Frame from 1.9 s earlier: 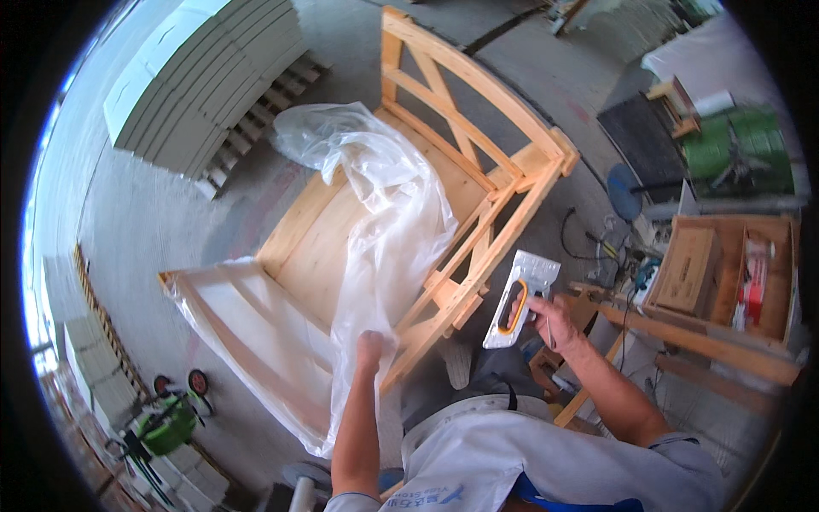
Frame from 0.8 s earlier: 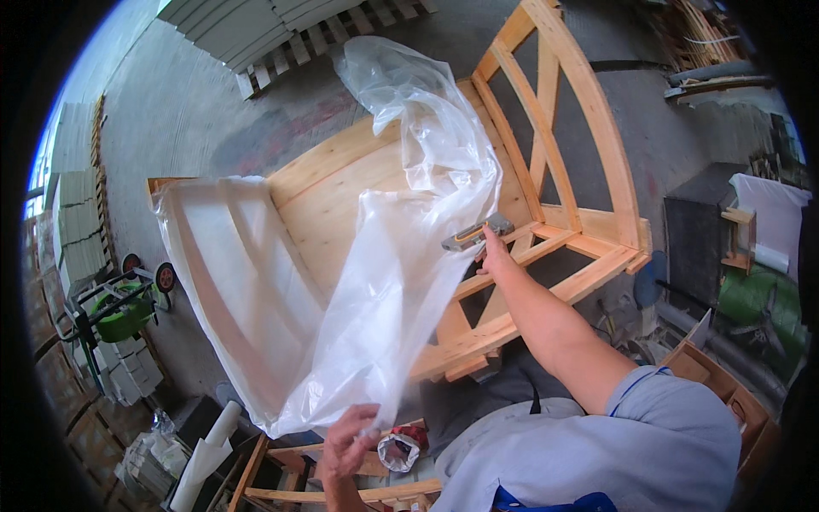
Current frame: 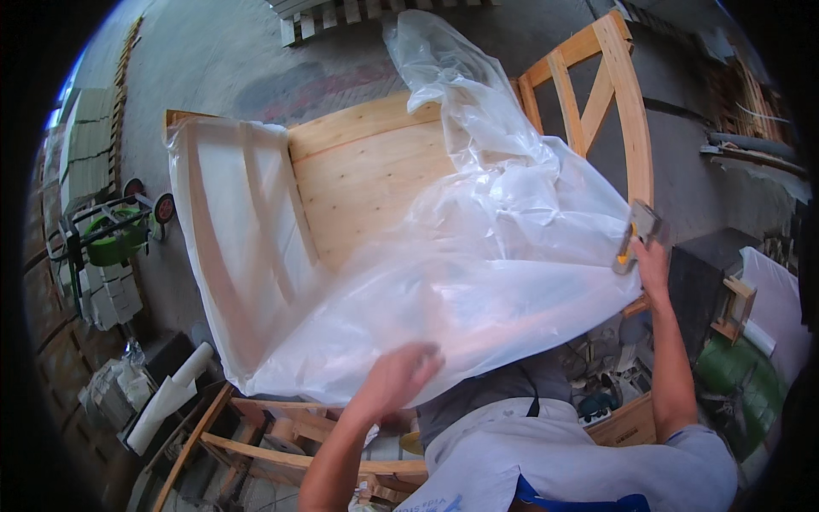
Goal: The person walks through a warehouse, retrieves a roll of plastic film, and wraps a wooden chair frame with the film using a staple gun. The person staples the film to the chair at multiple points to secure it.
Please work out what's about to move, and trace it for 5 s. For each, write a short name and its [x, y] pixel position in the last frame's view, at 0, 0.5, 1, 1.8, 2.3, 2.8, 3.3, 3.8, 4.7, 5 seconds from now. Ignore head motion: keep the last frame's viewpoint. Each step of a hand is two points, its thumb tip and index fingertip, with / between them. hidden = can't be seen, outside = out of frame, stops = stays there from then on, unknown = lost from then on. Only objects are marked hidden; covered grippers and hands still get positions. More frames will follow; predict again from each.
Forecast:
metal staple gun with yellow grip: [636, 238] [698, 280] [547, 258] [565, 253] [506, 247] [546, 252] [542, 252] [549, 246] stops
translucent plastic film sheet: [429, 275] [448, 278] [432, 287] [463, 285] [409, 305] [468, 286] [477, 285] [481, 285] [479, 285] [473, 285]
left hand: [440, 365]/[433, 346] [576, 359]/[569, 330] [590, 398]/[597, 380] [519, 257]/[510, 254] [548, 281]/[535, 269] [543, 291]/[533, 274] [543, 291]/[534, 274] stops
right hand: [635, 238]/[637, 235] [701, 286]/[705, 285] [552, 283]/[548, 257] [560, 243]/[565, 247] [516, 249]/[517, 248] [542, 239]/[545, 244] [537, 243]/[541, 247] [541, 237]/[548, 241] [540, 232]/[548, 236] [538, 231]/[545, 236]

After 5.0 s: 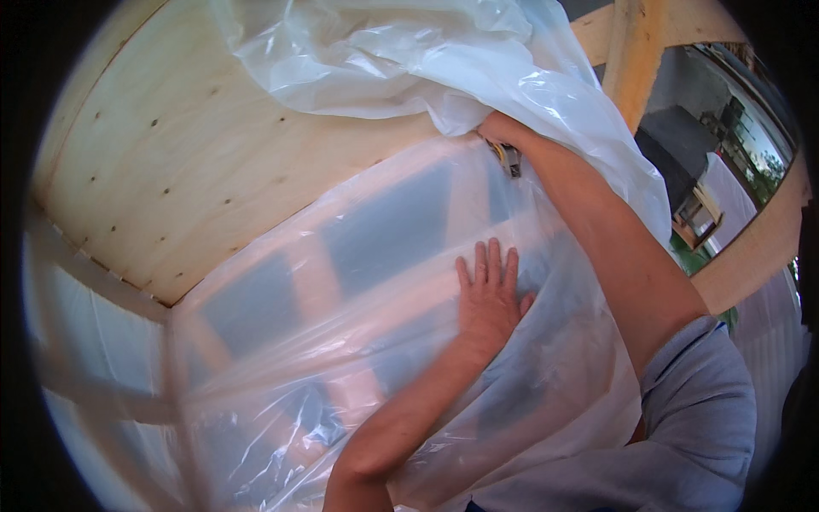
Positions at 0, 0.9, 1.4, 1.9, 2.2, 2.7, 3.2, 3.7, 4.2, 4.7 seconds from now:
metal staple gun with yellow grip: [504, 154] [329, 222] [333, 207] [329, 289] [272, 328] [191, 405] [193, 403] [219, 504] [226, 510] [219, 420]
translucent plastic film sheet: [390, 282] [312, 333] [273, 386] [257, 433] [235, 467] [223, 465] [224, 479] [233, 486] [228, 491] [235, 500]
left hand: [532, 293]/[511, 249] [530, 273]/[515, 238] [438, 308]/[408, 283] outside/[239, 508] outside outside outside outside outside outside
right hand: [488, 131]/[500, 135] [307, 214]/[323, 214] [313, 212]/[343, 207] [347, 315]/[361, 283] [296, 353]/[303, 319] [184, 418]/[194, 393] [182, 412]/[196, 396] outside/[232, 496] outside/[233, 500] [231, 446]/[244, 410]

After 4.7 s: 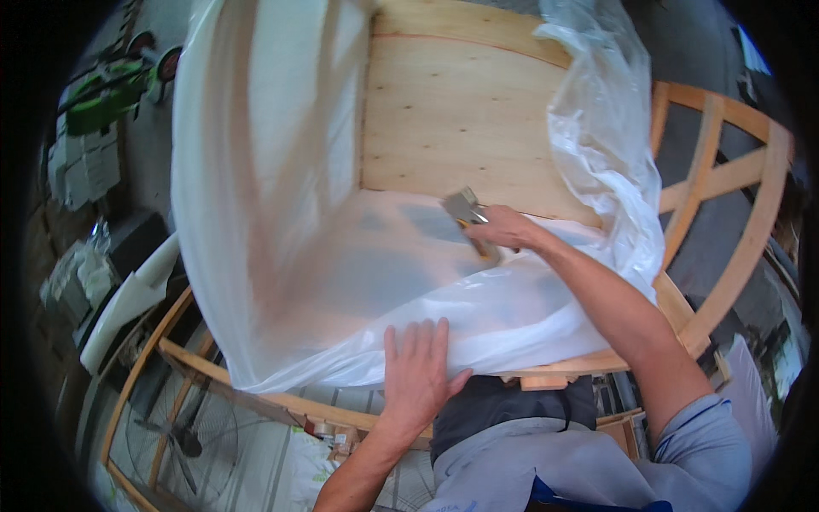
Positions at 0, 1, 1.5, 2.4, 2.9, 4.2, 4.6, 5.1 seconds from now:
metal staple gun with yellow grip: [470, 220] [615, 371] [572, 348] [540, 266] [641, 265] [658, 279] [656, 250] [642, 282]
translucent plastic film sheet: [416, 269] [503, 300] [494, 297] [488, 285] [590, 301] [592, 299] [586, 296] [587, 290]
left hand: [463, 370]/[444, 322] [515, 453]/[516, 443] [515, 450]/[518, 440] [518, 438]/[522, 415] [636, 401]/[639, 367] [664, 388]/[671, 376] [667, 390]/[673, 371] [663, 396]/[668, 383]
right hand: [469, 234]/[478, 234] [632, 390]/[620, 378] [564, 357]/[573, 352] [528, 259]/[539, 262] [638, 271]/[643, 276] [655, 280]/[656, 282] [655, 256]/[653, 256] [636, 276]/[640, 279]

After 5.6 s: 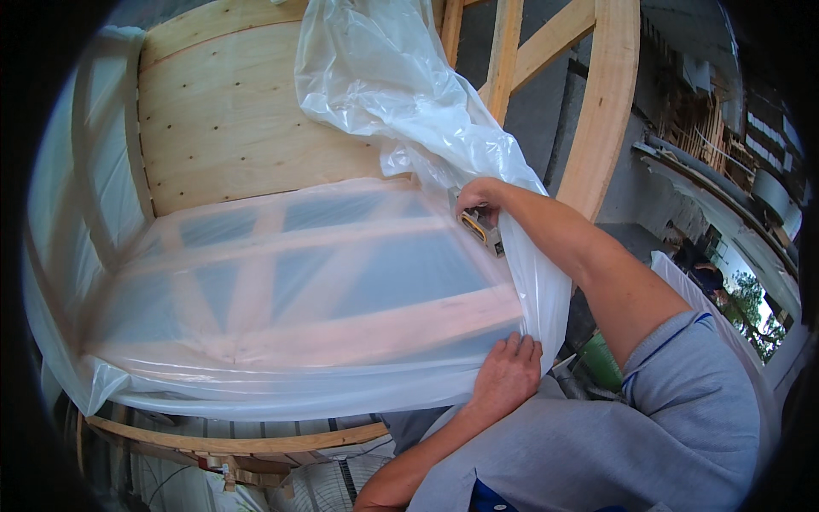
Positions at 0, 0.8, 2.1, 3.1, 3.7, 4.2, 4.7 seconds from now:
metal staple gun with yellow grip: [479, 225] [476, 182] [572, 194] [578, 209] [538, 181] [577, 181] [617, 292]
translucent plastic film sheet: [326, 256] [327, 263] [341, 246] [347, 250] [324, 231] [342, 248] [420, 273]
left hand: [527, 376]/[529, 353] [525, 374]/[525, 354] [462, 207]/[460, 203] [474, 212]/[466, 211] [423, 206]/[418, 213] [504, 284]/[489, 265] [539, 256]/[515, 232]
right hand: [460, 216]/[471, 219] [462, 185]/[481, 189] [562, 201]/[571, 178] [559, 212]/[568, 184] [548, 204]/[563, 181] [570, 220]/[564, 204] [621, 297]/[610, 293]

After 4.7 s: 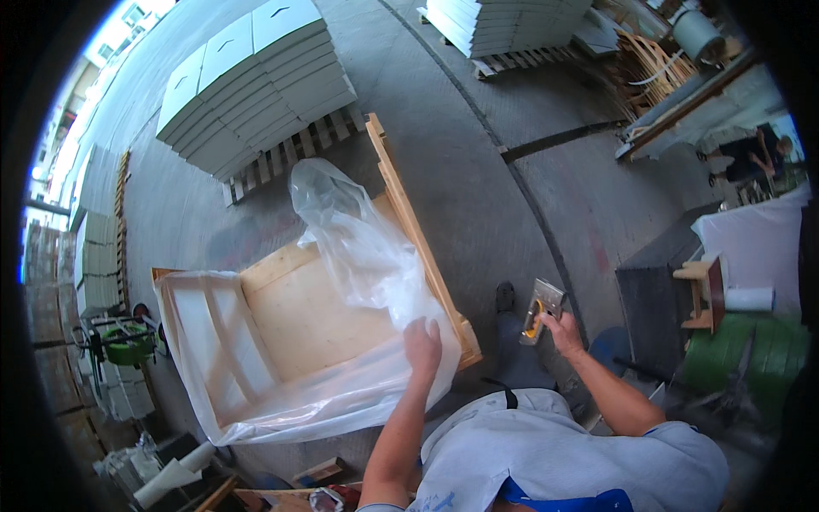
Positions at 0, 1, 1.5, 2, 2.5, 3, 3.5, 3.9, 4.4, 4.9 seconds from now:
metal staple gun with yellow grip: [541, 312] [490, 173] [371, 141] [347, 171] [352, 180] [356, 188] [342, 53] [395, 18] [433, 1] [467, 22]
translucent plastic film sheet: [358, 352] [377, 345] [369, 343] [359, 318] [389, 302] [362, 291] [357, 246] [382, 254] [391, 251] [393, 239]
left hand: [435, 325]/[419, 320] [442, 322]/[438, 328] [421, 313]/[424, 317] [432, 294]/[420, 306] [433, 288]/[434, 290] [387, 310]/[383, 311] [418, 191]/[410, 190] [442, 158]/[443, 162] [434, 135]/[443, 139] [410, 140]/[387, 150]
right hand: [544, 315]/[538, 318] [498, 174]/[496, 181] [375, 133]/[376, 145] [349, 173]/[353, 172] [389, 212]/[386, 214] [359, 177]/[357, 178] [350, 47]/[340, 51] [401, 15]/[391, 16] outside [464, 11]/[458, 14]

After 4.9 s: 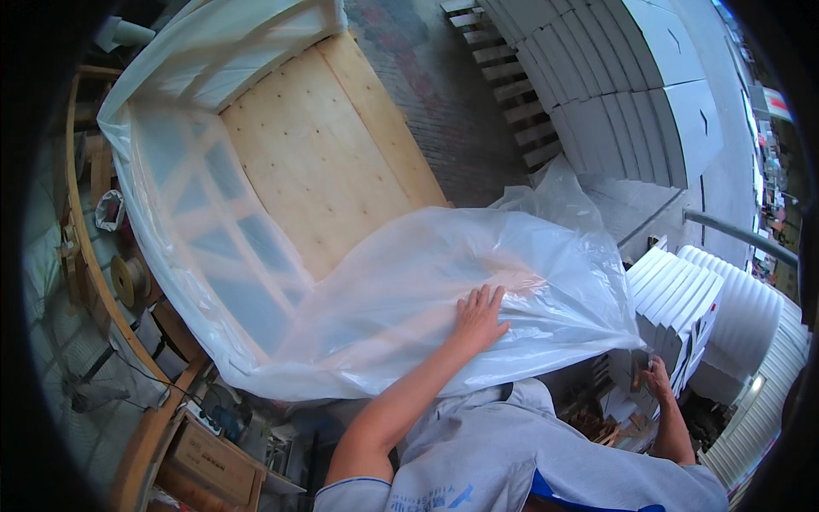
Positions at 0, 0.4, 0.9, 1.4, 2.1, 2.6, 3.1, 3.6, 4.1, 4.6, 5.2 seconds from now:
metal staple gun with yellow grip: [632, 369] [609, 215] [458, 220] [479, 214] [451, 207] [456, 228] [458, 206] [450, 222] [456, 217] [471, 227] [407, 244]
translucent plastic film sheet: [390, 275] [371, 279] [363, 299] [367, 311] [362, 312] [351, 348] [387, 327] [374, 312] [370, 289] [359, 290] [354, 327]
left hand: [505, 325]/[498, 288] [506, 328]/[501, 292] [444, 252]/[450, 257] [434, 252]/[427, 246] [426, 244]/[417, 242] [336, 292]/[328, 298] [335, 297]/[323, 302] [421, 255]/[415, 247] [478, 272]/[476, 255] [462, 256]/[462, 249] [383, 275]/[375, 271]
right hand: [644, 370]/[643, 361] [610, 234]/[609, 221] [459, 223]/[460, 221] [484, 216]/[485, 212] [451, 209]/[455, 211] [464, 228]/[466, 227] [453, 209]/[460, 209] [454, 227]/[459, 225] [445, 215]/[455, 217] [461, 225]/[465, 223] [397, 242]/[409, 244]

